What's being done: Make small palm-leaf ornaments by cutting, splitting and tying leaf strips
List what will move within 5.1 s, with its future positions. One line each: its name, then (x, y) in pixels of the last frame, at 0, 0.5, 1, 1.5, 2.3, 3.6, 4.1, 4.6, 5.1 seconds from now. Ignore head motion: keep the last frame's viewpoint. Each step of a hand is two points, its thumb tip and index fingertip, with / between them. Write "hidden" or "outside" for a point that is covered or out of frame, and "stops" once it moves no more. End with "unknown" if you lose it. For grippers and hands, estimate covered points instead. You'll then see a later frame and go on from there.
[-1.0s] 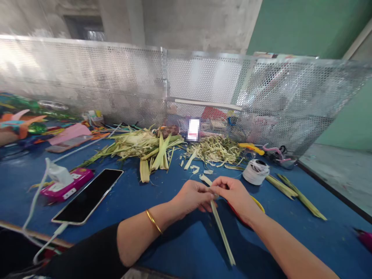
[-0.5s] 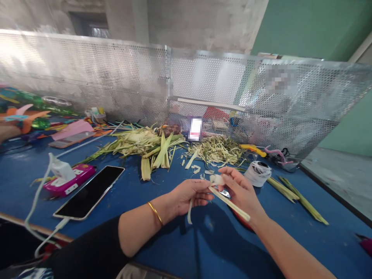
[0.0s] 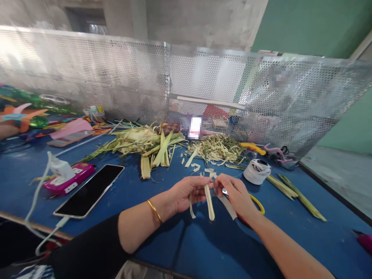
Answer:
pale green palm-leaf strip: (208, 188) (211, 193) (204, 183) (203, 182) (204, 181) (200, 180) (204, 180) (217, 192) (204, 184)
left hand: (210, 179)/(212, 183) (223, 201)/(219, 202) (206, 175)/(208, 176) (205, 174)/(207, 176) (202, 173)/(206, 175) (207, 177)/(209, 174) (203, 171)/(207, 171) (228, 199)/(226, 207) (206, 174)/(213, 178)
right hand: (219, 174)/(216, 191) (210, 185)/(213, 192) (208, 186)/(214, 197) (209, 185)/(213, 195) (212, 185)/(210, 186) (202, 198)/(196, 201) (211, 189)/(215, 198) (212, 183)/(214, 188) (211, 198)/(207, 197)

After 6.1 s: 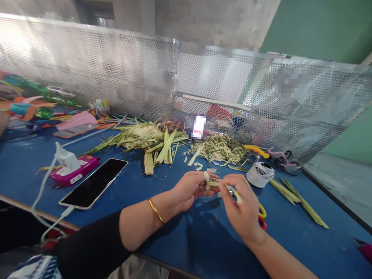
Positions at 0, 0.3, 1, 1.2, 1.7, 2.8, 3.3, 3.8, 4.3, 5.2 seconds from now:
pale green palm-leaf strip: (210, 182) (209, 180) (209, 179) (210, 180) (215, 180) (206, 179) (218, 187) (218, 189) (210, 181) (215, 183)
left hand: (213, 175)/(218, 179) (211, 172)/(216, 177) (211, 172)/(213, 176) (212, 173)/(214, 178) (219, 180)/(217, 177) (210, 171)/(206, 172) (225, 187)/(220, 194) (228, 193)/(221, 199) (217, 179)/(213, 184) (220, 186)/(218, 194)
right hand: (222, 186)/(220, 187) (222, 179)/(222, 187) (219, 179)/(218, 186) (219, 179)/(219, 186) (221, 179)/(221, 186) (211, 193)/(201, 183) (223, 174)/(221, 181) (221, 176)/(226, 188) (217, 186)/(216, 181) (234, 171)/(228, 179)

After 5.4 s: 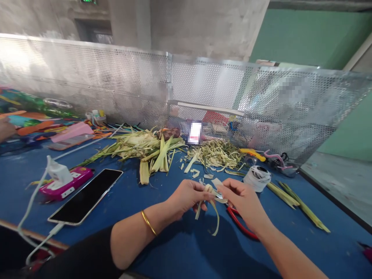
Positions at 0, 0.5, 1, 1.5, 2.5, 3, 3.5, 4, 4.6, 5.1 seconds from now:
pale green palm-leaf strip: (210, 192) (210, 193) (210, 195) (216, 207) (211, 195) (209, 194) (203, 189) (204, 184) (205, 184) (202, 187)
left hand: (218, 196)/(214, 202) (214, 198)/(213, 200) (215, 204)/(214, 204) (221, 220)/(221, 220) (215, 200)/(211, 205) (217, 196)/(212, 203) (215, 191)/(209, 197) (210, 188)/(211, 190) (209, 187)/(211, 188) (211, 184)/(206, 190)
right hand: (216, 186)/(224, 197) (217, 196)/(224, 203) (211, 194)/(216, 198) (213, 194)/(217, 200) (214, 196)/(216, 200) (215, 190)/(219, 202) (207, 206)/(199, 207) (207, 204)/(204, 207) (212, 194)/(212, 185) (215, 195)/(220, 209)

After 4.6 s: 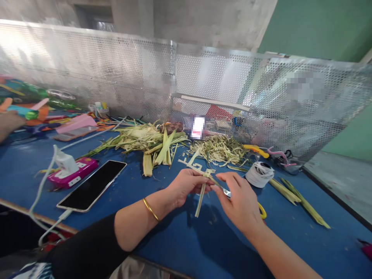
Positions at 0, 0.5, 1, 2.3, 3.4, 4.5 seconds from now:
pale green palm-leaf strip: (207, 177) (204, 180) (214, 187) (219, 211) (210, 182) (208, 180)
left hand: (211, 181)/(214, 182) (213, 178)/(208, 183) (217, 178)/(214, 192) (224, 211)/(225, 220) (216, 180)/(216, 183) (213, 175)/(211, 179)
right hand: (214, 187)/(215, 179) (217, 188)/(221, 202) (218, 178)/(217, 187) (215, 183)/(218, 189) (230, 183)/(221, 175) (217, 188)/(212, 180)

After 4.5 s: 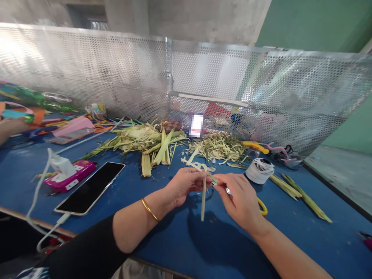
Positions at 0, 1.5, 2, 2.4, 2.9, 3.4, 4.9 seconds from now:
pale green palm-leaf strip: (207, 178) (204, 175) (201, 176) (199, 175) (199, 173) (199, 171) (203, 170)
left hand: (212, 174)/(210, 177) (212, 173)/(207, 177) (209, 172)/(206, 177) (207, 171)/(204, 176) (206, 168)/(205, 175) (203, 166)/(204, 173) (185, 161)/(196, 161)
right hand: (217, 186)/(212, 179) (217, 182)/(213, 187) (216, 182)/(214, 188) (213, 183)/(211, 190) (213, 185)/(211, 191) (212, 183)/(209, 188) (209, 170)/(207, 175)

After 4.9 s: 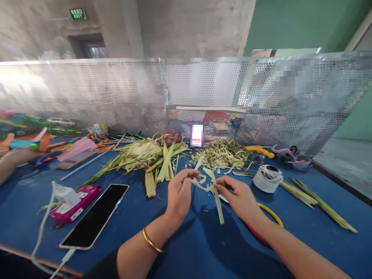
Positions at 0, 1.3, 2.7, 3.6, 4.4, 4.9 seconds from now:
pale green palm-leaf strip: (210, 186) (211, 195) (206, 190) stops
left hand: (190, 179)/(201, 178) (216, 192)/(212, 202) (208, 192)/(213, 189) (217, 191)/(217, 192) (211, 187)/(209, 187) (215, 190)/(214, 192)
right hand: (216, 186)/(214, 190) (216, 191)/(216, 195) (215, 194)/(213, 197) (215, 186)/(216, 194) (213, 188)/(219, 205) (216, 196)/(212, 200)

